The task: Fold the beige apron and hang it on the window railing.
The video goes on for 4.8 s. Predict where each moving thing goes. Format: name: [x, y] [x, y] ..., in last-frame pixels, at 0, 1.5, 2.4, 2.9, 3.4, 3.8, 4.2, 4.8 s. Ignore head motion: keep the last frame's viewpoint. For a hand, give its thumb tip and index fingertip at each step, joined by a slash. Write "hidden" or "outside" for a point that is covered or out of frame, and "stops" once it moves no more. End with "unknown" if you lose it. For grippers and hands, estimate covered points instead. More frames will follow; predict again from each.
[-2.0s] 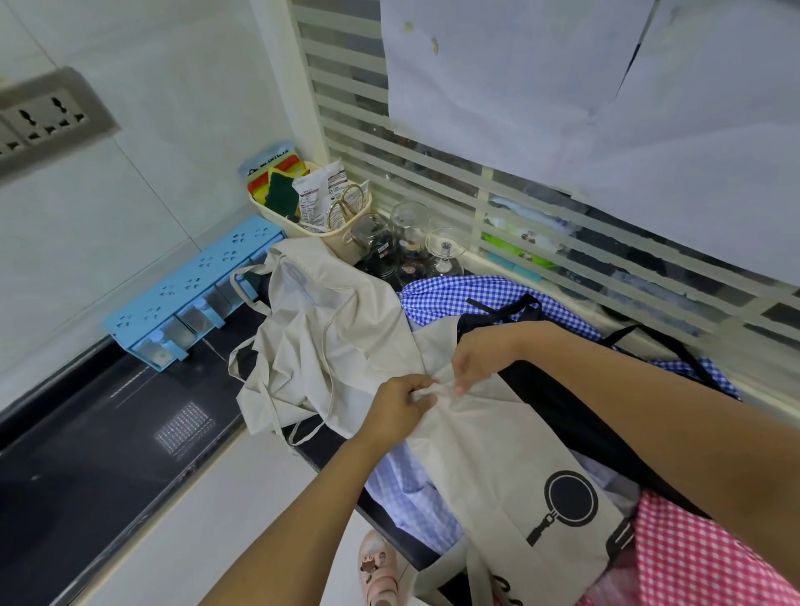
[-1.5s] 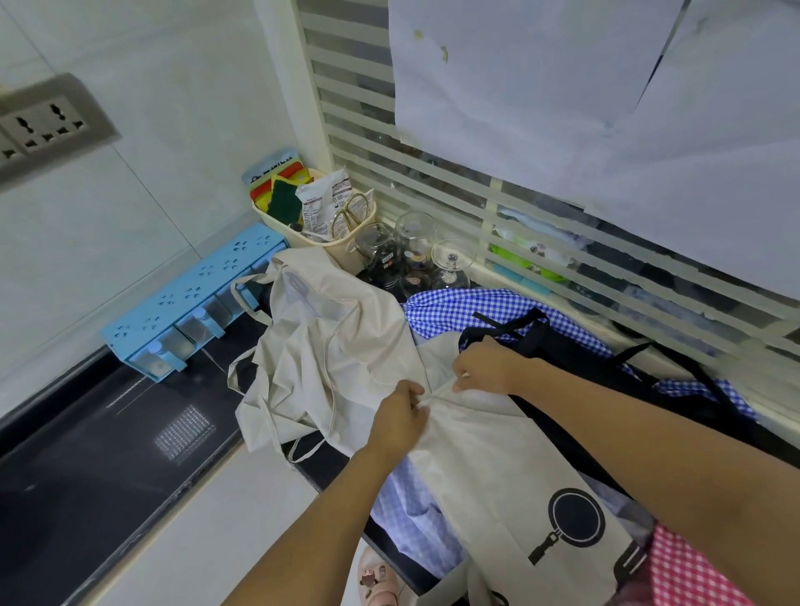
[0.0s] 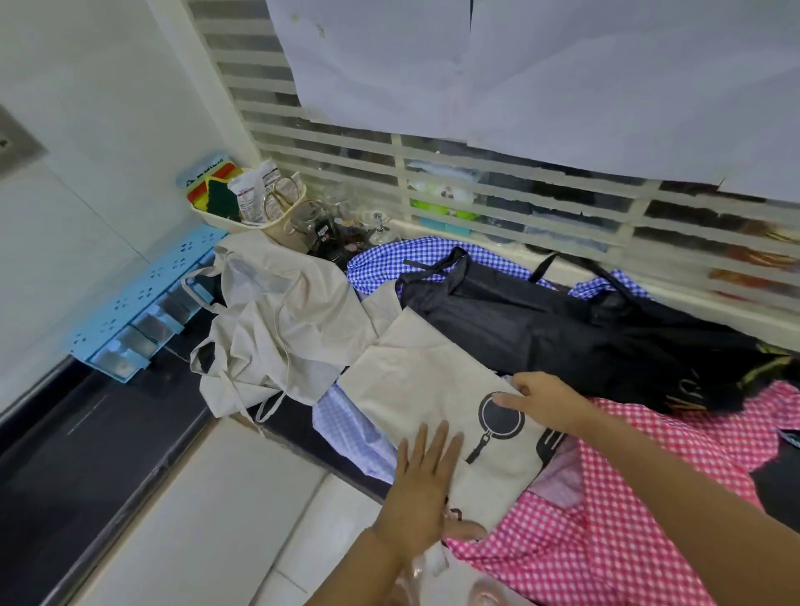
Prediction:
beige apron with black utensil print: [450, 416] [493, 453] [476, 418] [486, 422] [490, 327] [491, 391] [483, 397] [484, 391]
left hand: [487, 526]/[460, 435] [434, 512]/[460, 475] [433, 432]/[415, 426] [457, 398]/[455, 409] [425, 354]/[436, 340] [429, 440]/[454, 422] [454, 449]/[460, 413] [483, 435]/[474, 428]
right hand: [492, 401]/[527, 401] [551, 493]/[517, 468] [516, 399]/[544, 418] [515, 400]/[524, 396] [554, 337]/[547, 324] [524, 452]/[532, 405] [525, 495]/[498, 427] [506, 453]/[496, 415]

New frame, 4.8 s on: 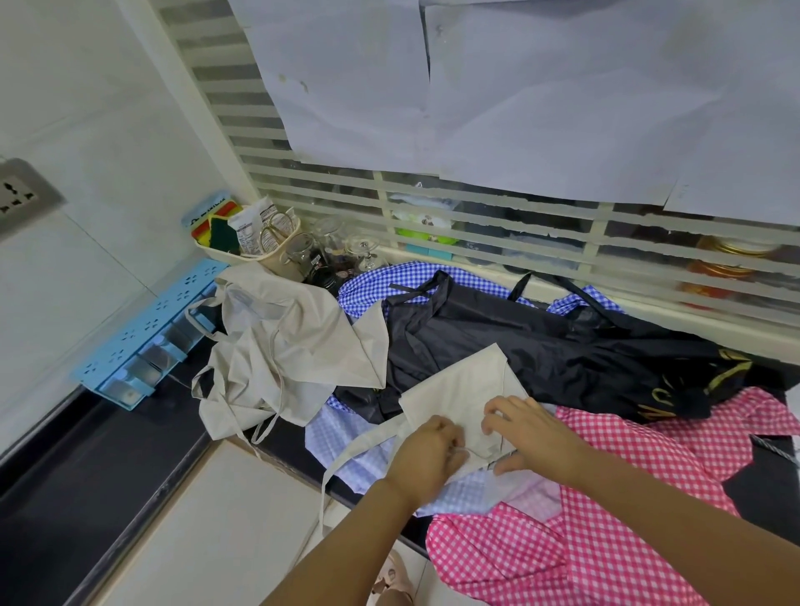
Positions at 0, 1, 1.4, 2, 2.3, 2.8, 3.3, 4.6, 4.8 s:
beige apron with black utensil print: [465, 406] [464, 405] [463, 402] [470, 436] [468, 435] [479, 439] [501, 358] [526, 333] [546, 326]
left hand: [465, 449]/[457, 442] [448, 477]/[460, 453] [443, 448]/[449, 439] [423, 449]/[420, 448] [417, 439]/[416, 414] [475, 439]/[461, 428] [493, 331]/[508, 339] [539, 283]/[573, 331] [566, 294]/[578, 318]
right hand: [487, 466]/[478, 429] [533, 461]/[472, 436] [514, 474]/[487, 431] [495, 425]/[494, 428] [487, 416]/[491, 417] [488, 418]/[506, 403] [513, 306]/[500, 303] [587, 296]/[525, 286] [616, 302]/[558, 264]

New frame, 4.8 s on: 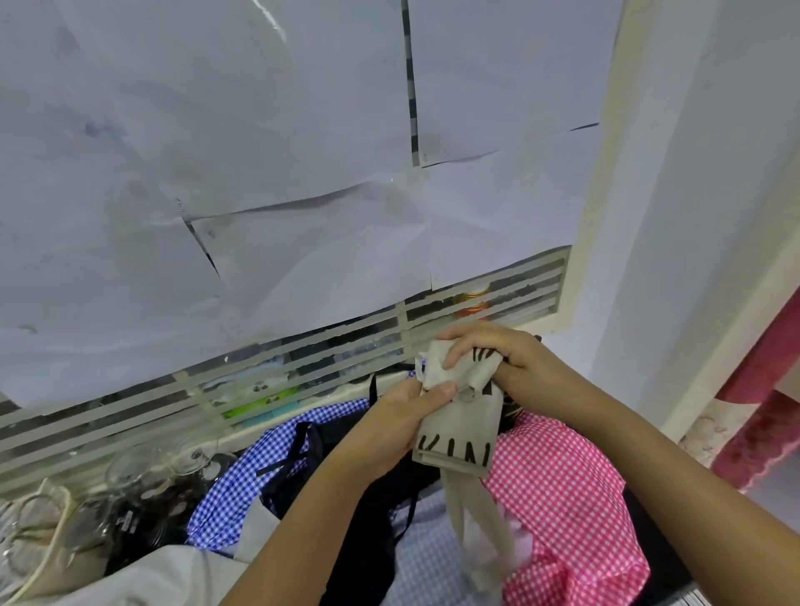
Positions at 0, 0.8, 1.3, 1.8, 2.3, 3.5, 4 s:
beige apron with black utensil print: [459, 410] [476, 372] [451, 344] [420, 301] [407, 318] [379, 295] [392, 287]
left hand: [459, 380]/[466, 389] [467, 373]/[482, 361] [461, 338]/[459, 332] [419, 281]/[410, 291] [403, 302]/[390, 300] [378, 275]/[365, 281] [382, 260]/[393, 274]
right hand: [480, 365]/[443, 364] [487, 362]/[468, 344] [461, 321]/[444, 338] [439, 294]/[427, 305] [427, 329]/[409, 334] [433, 305]/[438, 320] [405, 314]/[393, 301]

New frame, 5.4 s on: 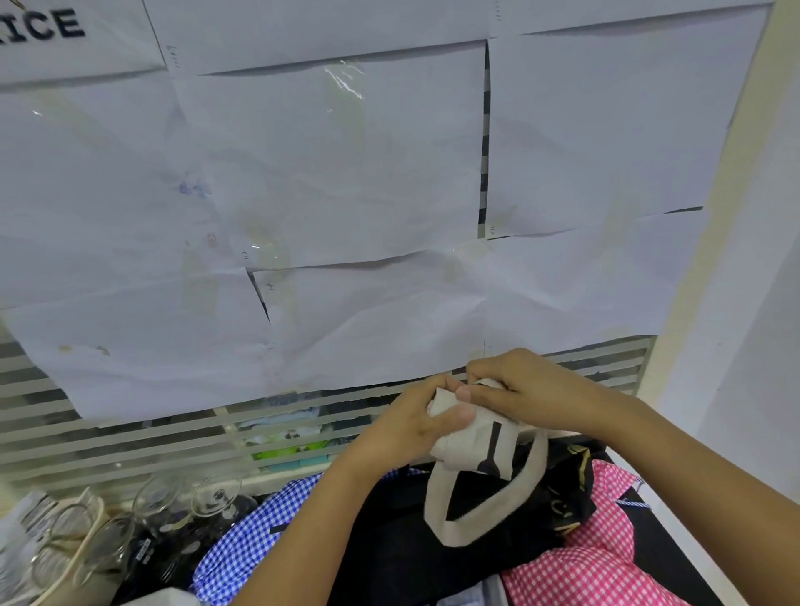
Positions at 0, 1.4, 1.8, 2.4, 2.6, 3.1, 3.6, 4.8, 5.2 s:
beige apron with black utensil print: [476, 434] [393, 367] [428, 384] [454, 451] [451, 427] [413, 418] [462, 469] [430, 375] [435, 389]
left hand: [485, 406]/[474, 406] [375, 349]/[383, 349] [407, 349]/[414, 356] [456, 412]/[464, 418] [420, 373]/[467, 395] [437, 402]/[447, 415] [467, 445]/[478, 438] [421, 357]/[437, 356] [421, 372]/[436, 364]
right hand: [455, 391]/[482, 410] [511, 371]/[486, 312] [503, 314]/[493, 279] [524, 285]/[486, 269] [515, 291]/[480, 277] [580, 281]/[551, 282] [500, 284]/[483, 253] [497, 375]/[516, 333] [516, 407]/[502, 410]

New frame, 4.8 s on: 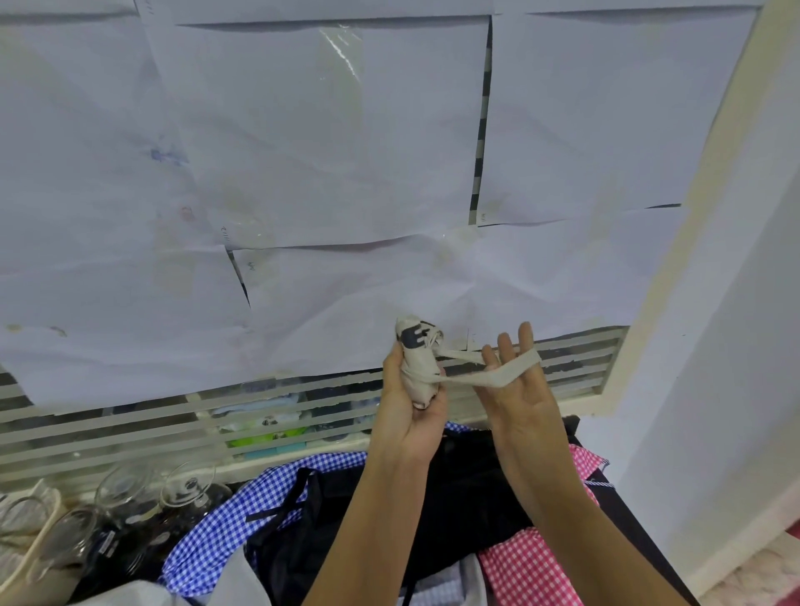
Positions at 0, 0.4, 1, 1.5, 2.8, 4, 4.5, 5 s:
beige apron with black utensil print: [419, 361] [425, 376] [467, 376] [463, 392] [453, 51] outside outside outside
left hand: [410, 343]/[425, 343] [410, 358]/[423, 350] [471, 377]/[465, 345] [472, 399]/[461, 358] [428, 67]/[453, 48] outside outside outside
right hand: [488, 362]/[507, 320] [506, 393]/[491, 397] [493, 361]/[468, 379] [476, 391]/[453, 383] [487, 105]/[511, 102] outside outside outside

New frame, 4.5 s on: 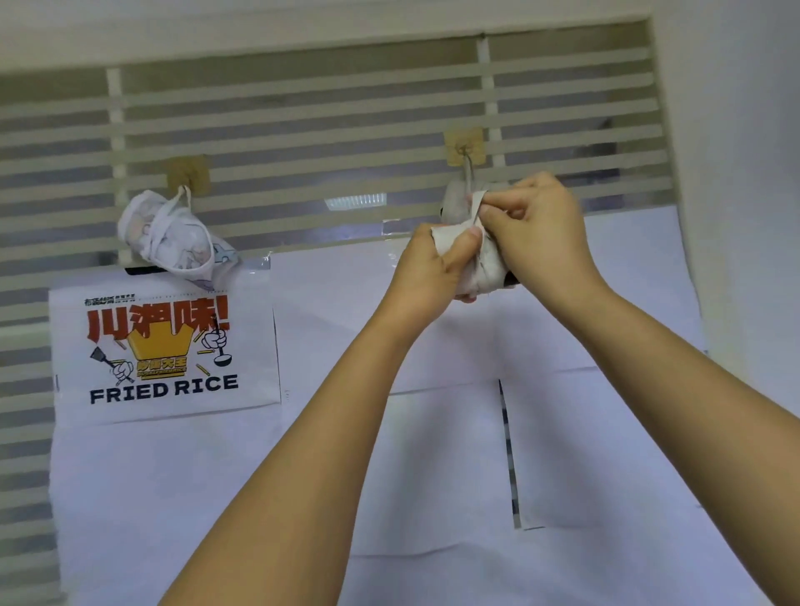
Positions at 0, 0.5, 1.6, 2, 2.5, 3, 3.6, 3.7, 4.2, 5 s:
beige apron with black utensil print: [478, 259] [470, 170] [466, 170] [472, 175] [465, 176] hidden hidden hidden hidden hidden
left hand: [479, 226]/[468, 247] [463, 173]/[471, 178] [437, 174]/[447, 175] [444, 163]/[442, 160] [450, 249]/[436, 269] outside outside outside outside outside
right hand: [489, 211]/[477, 226] [478, 130]/[474, 142] [461, 148]/[468, 157] [468, 142]/[472, 145] [501, 198]/[506, 204] outside outside outside outside unknown

